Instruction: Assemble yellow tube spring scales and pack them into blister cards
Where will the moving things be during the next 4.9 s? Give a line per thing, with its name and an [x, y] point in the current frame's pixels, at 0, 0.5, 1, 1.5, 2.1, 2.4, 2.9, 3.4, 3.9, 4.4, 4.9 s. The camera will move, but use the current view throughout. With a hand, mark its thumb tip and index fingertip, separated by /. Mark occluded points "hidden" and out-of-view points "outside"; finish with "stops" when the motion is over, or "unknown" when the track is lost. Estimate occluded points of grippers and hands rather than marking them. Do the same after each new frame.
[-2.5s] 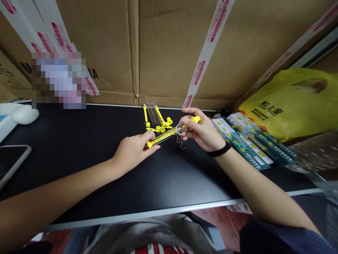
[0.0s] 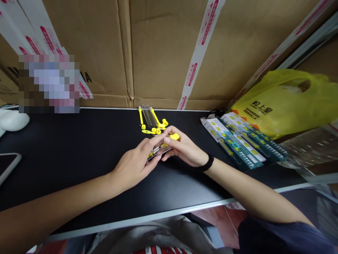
assembled yellow tube spring scale: [157, 147] [154, 147] [152, 145] [148, 136] [151, 138] [156, 146] [155, 146] [156, 147] [157, 146] [151, 142] [147, 139]
long teal and white packaging box: [224, 143] [222, 140] [217, 139] [181, 142] [181, 146] [192, 150] [193, 151] [191, 148] [189, 150] [186, 150] [190, 150]
left hand: [158, 157]/[164, 139] [157, 154]/[161, 137] [155, 149]/[160, 136] [154, 140]/[154, 136] [153, 143]/[155, 138] [157, 153]/[158, 144] [158, 150]/[155, 148] [159, 152]/[156, 149] [161, 151]/[159, 149] [156, 142]/[153, 142] [154, 136]/[150, 138]
right hand: [165, 137]/[167, 137] [206, 122]/[214, 119] [203, 130]/[210, 121] [174, 146]/[170, 136] [170, 147]/[160, 137] [160, 153]/[156, 139] [158, 154]/[166, 146] [161, 152]/[166, 145] [163, 155]/[165, 150] [164, 161]/[161, 146] [165, 154]/[161, 144]

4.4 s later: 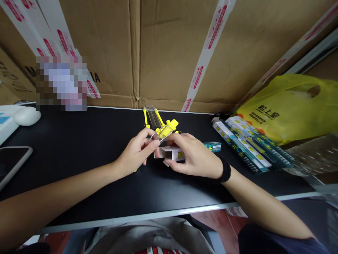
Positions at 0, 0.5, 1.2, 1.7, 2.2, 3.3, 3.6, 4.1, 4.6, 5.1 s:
assembled yellow tube spring scale: [156, 141] [152, 139] [157, 147] [157, 158] [157, 152] [158, 143] [153, 135] hidden hidden hidden
long teal and white packaging box: [190, 150] [194, 151] [202, 147] [200, 159] [197, 156] [192, 154] [184, 148] stops
left hand: [161, 141]/[158, 142] [159, 136]/[154, 137] [161, 150]/[157, 148] [160, 165]/[156, 157] [159, 157]/[160, 148] [158, 145]/[156, 142] [153, 139]/[151, 134] [150, 143]/[157, 138] [149, 141]/[151, 141] [152, 141]/[153, 142]
right hand: [168, 160]/[165, 146] [168, 154]/[165, 144] [178, 151]/[174, 135] [167, 167]/[164, 154] [169, 161]/[167, 146] [166, 158]/[166, 143] [168, 151]/[170, 140] [168, 153]/[167, 142] [171, 152]/[169, 141] [170, 151]/[168, 139]

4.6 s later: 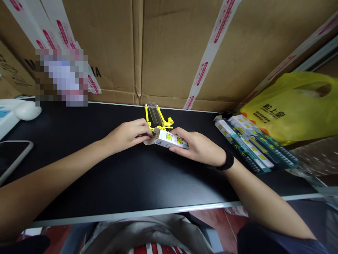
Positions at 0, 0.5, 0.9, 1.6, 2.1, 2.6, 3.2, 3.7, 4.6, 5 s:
long teal and white packaging box: [184, 145] [183, 145] [181, 147] [168, 140] [166, 139] [162, 143] stops
left hand: [150, 138]/[152, 138] [152, 138]/[153, 139] [153, 137]/[158, 138] [139, 118]/[141, 119] [137, 116]/[141, 110] [138, 114]/[140, 116] [138, 115]/[142, 110] [139, 114]/[146, 112] [139, 110]/[147, 110] [144, 120]/[144, 110]
right hand: [171, 150]/[170, 138] [171, 149]/[169, 137] [168, 151]/[167, 140] [167, 150]/[166, 143] [166, 149]/[165, 141] [165, 142]/[159, 140] [162, 146]/[161, 144] [163, 147]/[160, 144] [162, 148]/[160, 144] [162, 146]/[159, 141]

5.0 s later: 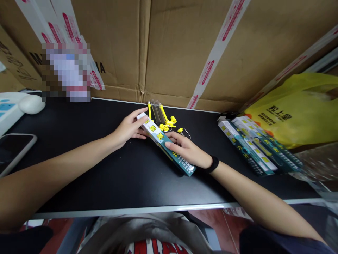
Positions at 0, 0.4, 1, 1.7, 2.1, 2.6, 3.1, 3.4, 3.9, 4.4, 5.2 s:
long teal and white packaging box: [166, 143] [157, 132] [159, 130] [222, 115] [271, 130] [268, 134] [277, 138] stops
yellow plunger rod with spring: [163, 114] [163, 114] [163, 114] [163, 114] [163, 114] [163, 114] [163, 114] [163, 114] [169, 108] [163, 143] [157, 127]
left hand: [147, 117]/[147, 108] [135, 108]/[137, 103] [141, 110]/[139, 100] [149, 123]/[153, 113] [150, 125]/[154, 118] [151, 126]/[155, 120] [154, 138]/[159, 138] [155, 139]/[159, 139] [153, 137]/[158, 137] [159, 142]/[158, 138] [154, 124]/[152, 122]
right hand: [165, 144]/[161, 139] [169, 135]/[164, 137] [169, 147]/[168, 131] [223, 128]/[228, 119] [268, 138]/[282, 134] [279, 138]/[285, 129] [178, 122]/[176, 121] [168, 112]/[169, 114] [167, 108]/[169, 111] [161, 143]/[165, 145] [166, 136]/[172, 138]

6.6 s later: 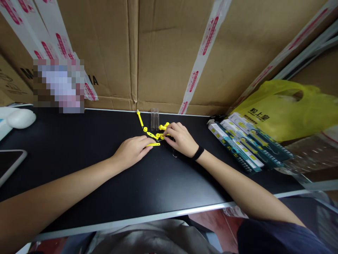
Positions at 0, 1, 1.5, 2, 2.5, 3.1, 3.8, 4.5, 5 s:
small round yellow end cap: [173, 136] [173, 136] [173, 136] [173, 137] [170, 137] [173, 133] [186, 128] [175, 138] [175, 139]
U-shaped wire loop handle: hidden hidden hidden hidden hidden [177, 141] [185, 138] [181, 140] [180, 140]
right hand: [165, 138]/[164, 137] [170, 131]/[166, 131] [173, 136]/[174, 134] [173, 140]/[174, 138] [170, 140]/[164, 136] [174, 132]/[170, 132] [178, 127]/[176, 127] [180, 141]/[178, 138] [180, 142]/[177, 139]

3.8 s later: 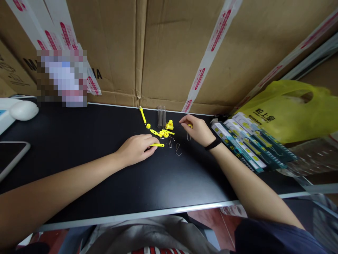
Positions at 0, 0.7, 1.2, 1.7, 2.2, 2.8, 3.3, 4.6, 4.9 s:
small round yellow end cap: [190, 126] [178, 135] [178, 137] [176, 132] [166, 141] [156, 145] [150, 144] hidden hidden
U-shaped wire loop handle: [189, 135] [185, 137] stops
left hand: [155, 147]/[157, 147] [156, 147]/[158, 147] [156, 147]/[158, 147] [156, 147]/[158, 147] [156, 145]/[158, 142] [153, 149]/[158, 140] [157, 149]/[158, 138] [155, 143]/[156, 142] [155, 143]/[156, 142]
right hand: [182, 125]/[180, 125] [182, 139]/[181, 136] [182, 140]/[180, 137] [176, 136]/[173, 132] [166, 147]/[166, 139] [159, 153]/[158, 143] [162, 146]/[166, 148] [182, 146]/[178, 147] [185, 152]/[184, 153]

